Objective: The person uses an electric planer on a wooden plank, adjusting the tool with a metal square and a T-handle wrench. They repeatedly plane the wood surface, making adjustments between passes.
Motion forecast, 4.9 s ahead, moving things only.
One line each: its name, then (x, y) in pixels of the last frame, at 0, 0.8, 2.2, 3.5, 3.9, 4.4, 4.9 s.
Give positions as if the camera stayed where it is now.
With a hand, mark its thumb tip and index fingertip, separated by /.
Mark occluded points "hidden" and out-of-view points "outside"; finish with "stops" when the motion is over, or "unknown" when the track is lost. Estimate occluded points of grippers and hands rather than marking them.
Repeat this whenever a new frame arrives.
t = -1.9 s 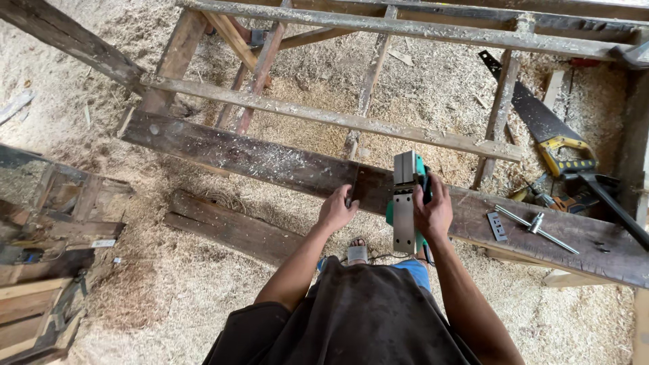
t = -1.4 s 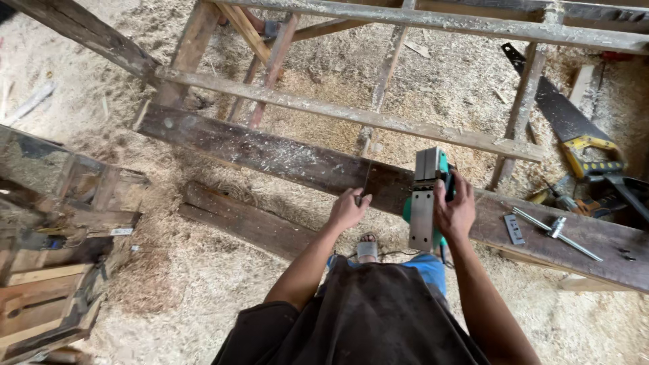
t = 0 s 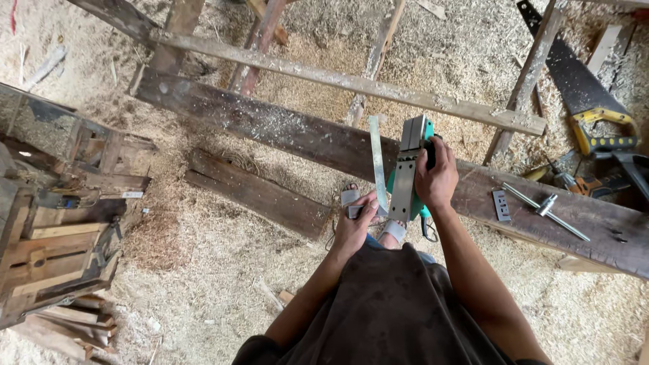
metal try square: (378, 174) (403, 163) (419, 160) (419, 157) (410, 160) (405, 158) (404, 159)
left hand: (374, 204)/(376, 193) (400, 193)/(400, 181) (414, 186)/(416, 176) (412, 188)/(415, 178) (402, 189)/(406, 179) (396, 188)/(400, 180) (395, 190)/(398, 182)
right hand: (424, 151)/(432, 137) (435, 150)/(437, 134) (438, 150)/(436, 140) (417, 158)/(440, 139) (405, 164)/(434, 143) stops

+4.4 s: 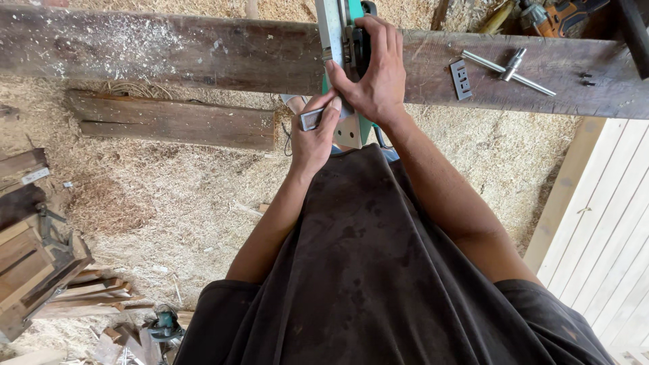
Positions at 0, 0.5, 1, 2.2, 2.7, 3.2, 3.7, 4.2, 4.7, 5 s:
metal try square: (336, 56) (335, 57) (312, 59) (318, 59) (318, 59) (318, 58) (317, 60) (318, 59) (335, 57) (335, 57)
left hand: (336, 103)/(338, 88) (335, 105)/(337, 90) (319, 101)/(318, 84) (318, 97)/(318, 81) (318, 96)/(317, 80) (317, 98)/(316, 83) (317, 99)/(317, 83) (322, 99)/(323, 82) (336, 100)/(337, 83) (337, 100)/(338, 83)
right hand: (333, 66)/(361, 21) (332, 66)/(359, 23) (356, 42)/(363, 18) (347, 45)/(363, 19) (347, 45)/(363, 19) (348, 46)/(363, 19) (347, 49)/(362, 21) (335, 59)/(365, 16) (327, 66)/(363, 17) (328, 65)/(361, 18)

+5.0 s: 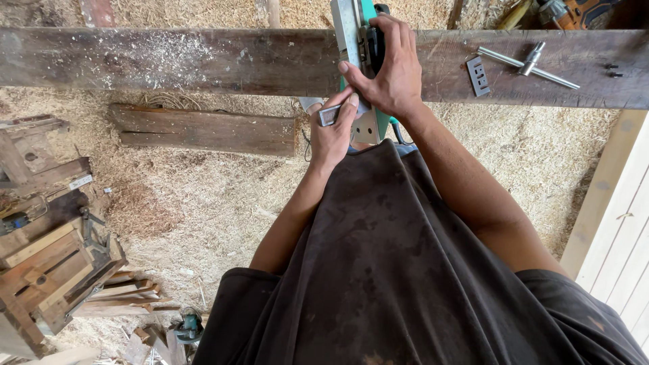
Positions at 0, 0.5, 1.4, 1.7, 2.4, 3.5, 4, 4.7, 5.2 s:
metal try square: (352, 59) (351, 56) (357, 55) (358, 57) (333, 64) (340, 66) stops
left hand: (354, 99)/(356, 84) (356, 101)/(355, 87) (357, 99)/(356, 86) (358, 98)/(356, 84) (337, 101)/(336, 85) (340, 100)/(341, 86) stops
right hand: (345, 66)/(376, 20) (348, 62)/(374, 23) (374, 42)/(379, 18) stops

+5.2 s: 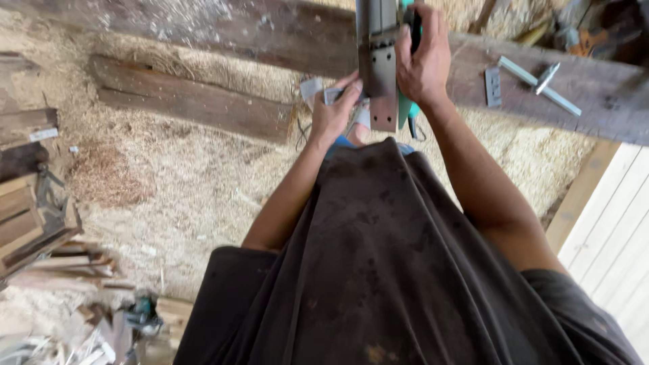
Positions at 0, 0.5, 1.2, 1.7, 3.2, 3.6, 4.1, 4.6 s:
metal try square: (363, 51) (364, 52) (363, 52) (362, 53) (384, 47) stops
left hand: (358, 87)/(359, 74) (358, 84)/(360, 70) (357, 85)/(359, 70) (357, 85)/(358, 71) (380, 87)/(379, 69) (380, 86)/(378, 69) (378, 86)/(376, 71) (378, 81)/(376, 68)
right hand: (406, 31)/(414, 8) (408, 30)/(413, 11) (406, 29)/(412, 12) (408, 32)/(412, 12) (381, 51)/(415, 10) (385, 46)/(413, 11) (405, 33)/(413, 9) (404, 30)/(412, 9)

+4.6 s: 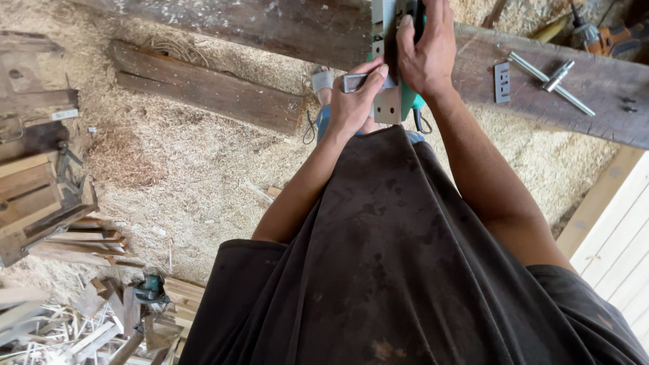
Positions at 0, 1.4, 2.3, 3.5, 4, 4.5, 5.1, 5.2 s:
green electric planer: (390, 51) (390, 90) (386, 99) (385, 94) (385, 94) (394, 92) (402, 91) (401, 90)
metal try square: (389, 41) (294, 5) stops
metal T-handle wrench: (554, 82) (554, 82) (554, 82) (554, 82) (554, 82) (550, 78) (448, 105) (450, 95)
left hand: (382, 72)/(382, 59) (340, 92)/(351, 68) (359, 118)/(352, 90) (361, 115)/(351, 86) (372, 84)/(361, 50) (388, 73)/(374, 51) (387, 68)/(383, 56) (387, 67)/(385, 54)
right hand: (410, 20)/outside (435, 82)/(419, 75) (423, 92)/(421, 76) (421, 88)/(419, 77) (436, 94)/(437, 84) (539, 93)/(549, 81) (446, 114)/(443, 118) (449, 103)/(447, 102)

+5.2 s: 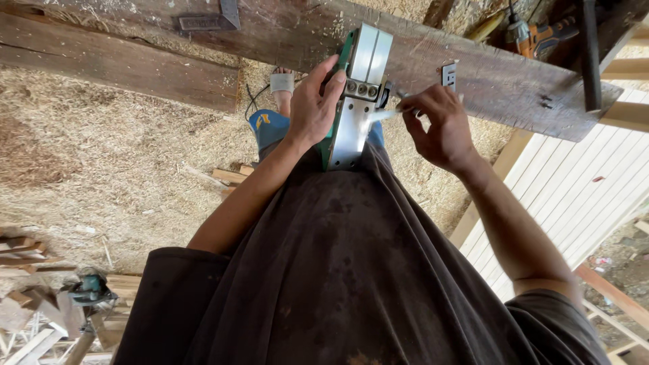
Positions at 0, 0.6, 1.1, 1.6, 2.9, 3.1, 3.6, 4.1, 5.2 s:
green electric planer: (358, 97) (350, 97) (342, 97) (344, 98) (345, 99) (344, 100) (349, 99) (355, 93) (363, 94)
metal T-handle wrench: (408, 108) (401, 62) (402, 66) (402, 66) (402, 66) (402, 66) (396, 64) (430, 66) (399, 85)
left hand: (343, 75)/(338, 55) (337, 81)/(332, 57) (329, 79)/(326, 56) (336, 85)/(326, 56) (327, 90)/(322, 61) (322, 87)/(321, 61) (332, 84)/(330, 56) (341, 74)/(335, 51) (355, 78)/(342, 55)
right hand: (405, 111)/(403, 110) (387, 73)/(400, 59) (378, 97)/(381, 73) (378, 87)/(372, 79) (375, 102)/(373, 82) (373, 100)/(370, 82) (390, 75)/(403, 62) (420, 75)/(422, 70) (408, 103)/(386, 103)

